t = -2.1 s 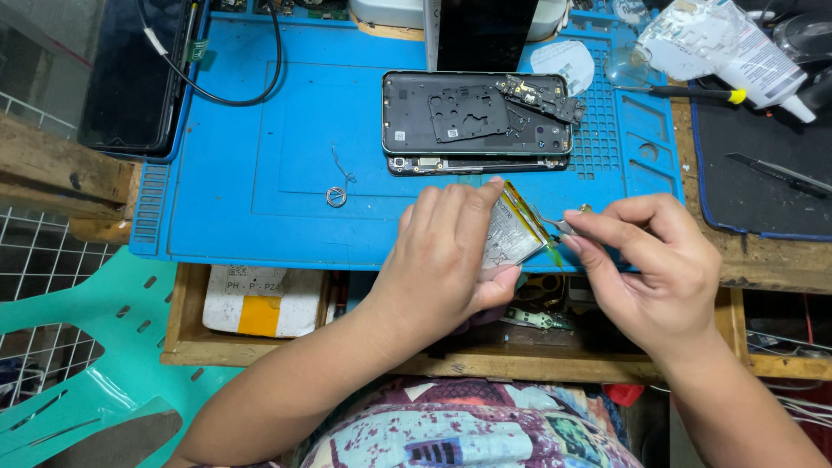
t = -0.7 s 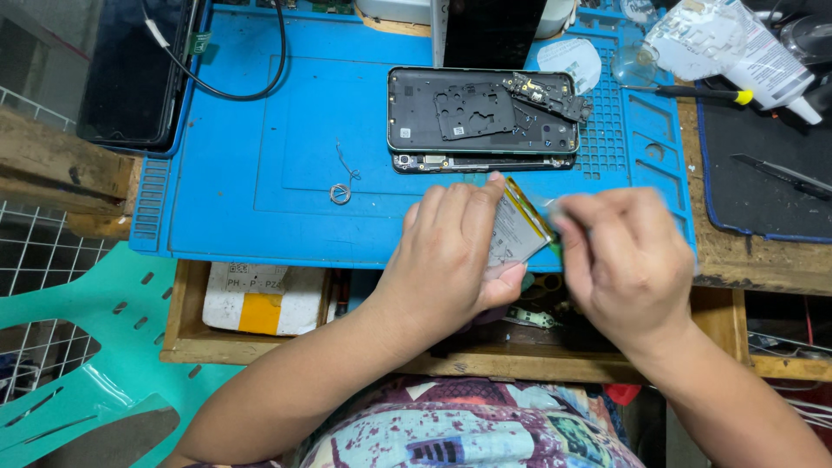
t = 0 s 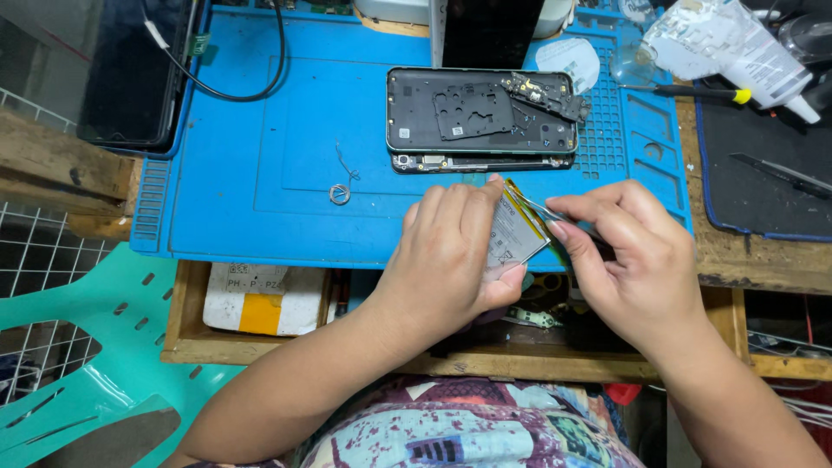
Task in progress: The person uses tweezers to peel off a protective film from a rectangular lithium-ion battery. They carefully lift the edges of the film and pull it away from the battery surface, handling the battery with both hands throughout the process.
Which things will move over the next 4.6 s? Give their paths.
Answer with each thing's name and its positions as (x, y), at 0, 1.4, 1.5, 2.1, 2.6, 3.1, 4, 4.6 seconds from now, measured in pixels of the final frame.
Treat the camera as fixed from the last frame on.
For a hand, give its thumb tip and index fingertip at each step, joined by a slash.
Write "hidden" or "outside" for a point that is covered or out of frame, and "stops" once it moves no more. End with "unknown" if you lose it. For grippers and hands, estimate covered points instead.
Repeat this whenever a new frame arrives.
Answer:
curved metal tweezers: (582, 227) (596, 218) (597, 217) (593, 226) (615, 223) (621, 190) (576, 194) (535, 192)
right hand: (559, 226)/(559, 205) (574, 229)/(546, 198) (573, 229)/(546, 198) (568, 235)/(532, 201) (563, 206)/(535, 196) (588, 177)/(579, 160) (532, 194)/(527, 185) (520, 207)/(523, 184)

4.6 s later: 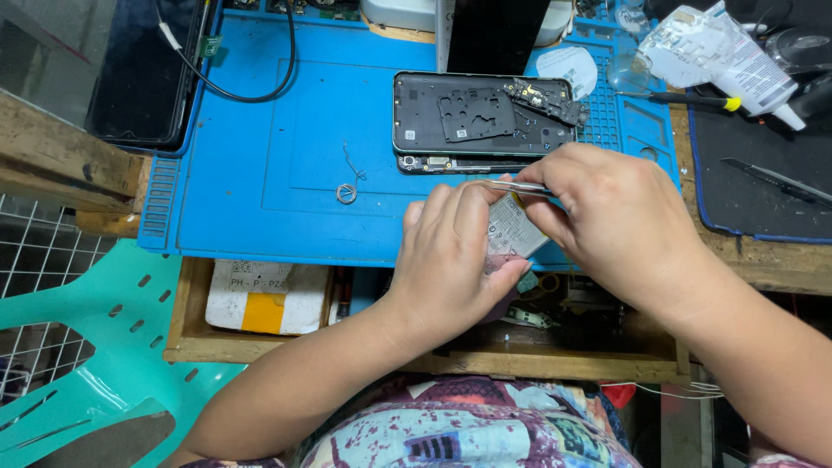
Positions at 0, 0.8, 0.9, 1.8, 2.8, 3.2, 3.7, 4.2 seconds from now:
curved metal tweezers: (539, 191) (592, 193) (593, 190) (589, 216) (566, 178) (607, 186) (608, 213) (582, 198)
left hand: (522, 268)/(504, 188) (517, 231)/(509, 203) (522, 234)/(515, 209) (517, 232)/(516, 207) (527, 236)/(525, 209) (523, 234)/(520, 211) (520, 229)/(513, 206) (523, 229)/(521, 202)
right hand: (525, 206)/(528, 183) (548, 210)/(542, 197) (545, 207)/(543, 200) (542, 207)/(543, 195) (551, 191)/(541, 211) (571, 183)/(570, 180) (543, 210)/(550, 196) (560, 203)/(558, 189)

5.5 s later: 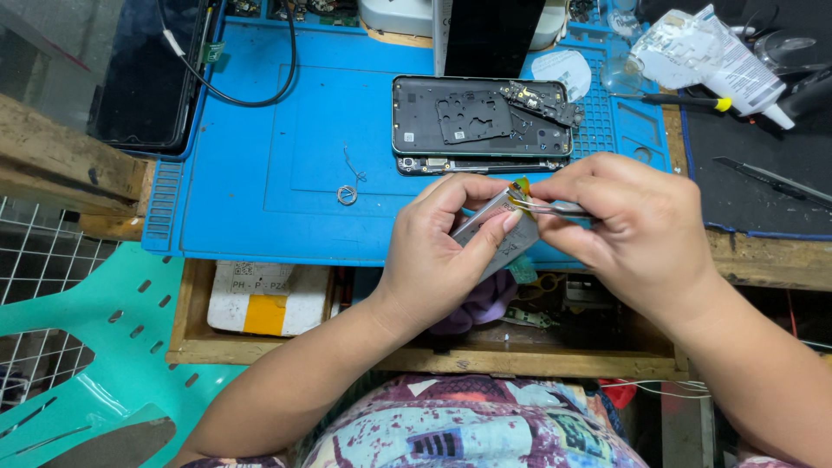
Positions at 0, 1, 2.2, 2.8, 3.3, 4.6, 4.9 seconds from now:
silver lithium-ion battery with yellow tape: (501, 237) (515, 247) (501, 236) (509, 232) (503, 232) (521, 231) (521, 233)
curved metal tweezers: (569, 209) (572, 181) (570, 202) (604, 158) (580, 211) (615, 199) (622, 201)
left hand: (511, 218)/(506, 196) (520, 239)/(520, 209) (510, 215)/(503, 194) (514, 219)/(513, 195) (511, 212)/(503, 193) (495, 208)/(473, 130) (513, 206)/(534, 187)
right hand: (539, 223)/(538, 187) (548, 217)/(546, 217) (540, 233)/(544, 187) (572, 183)/(551, 169) (555, 220)/(548, 185) (555, 223)/(547, 175) (564, 230)/(556, 184)

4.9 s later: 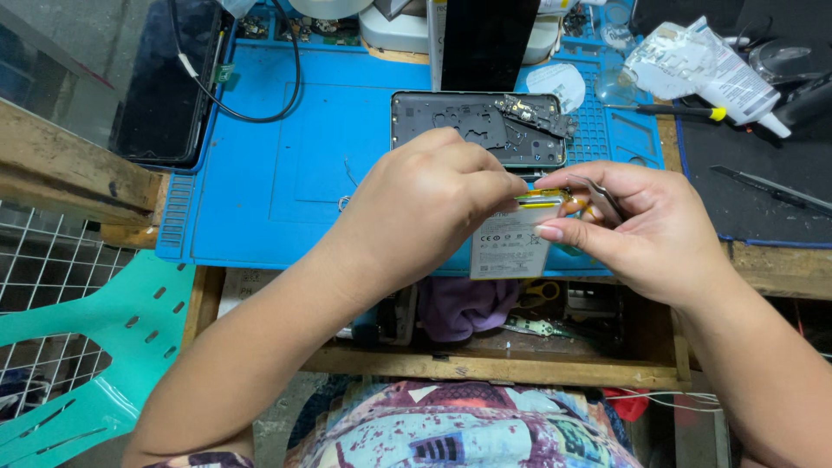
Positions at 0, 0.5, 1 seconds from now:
left hand: (498, 208)/(516, 189) (493, 209)/(502, 182) (506, 172)/(519, 148)

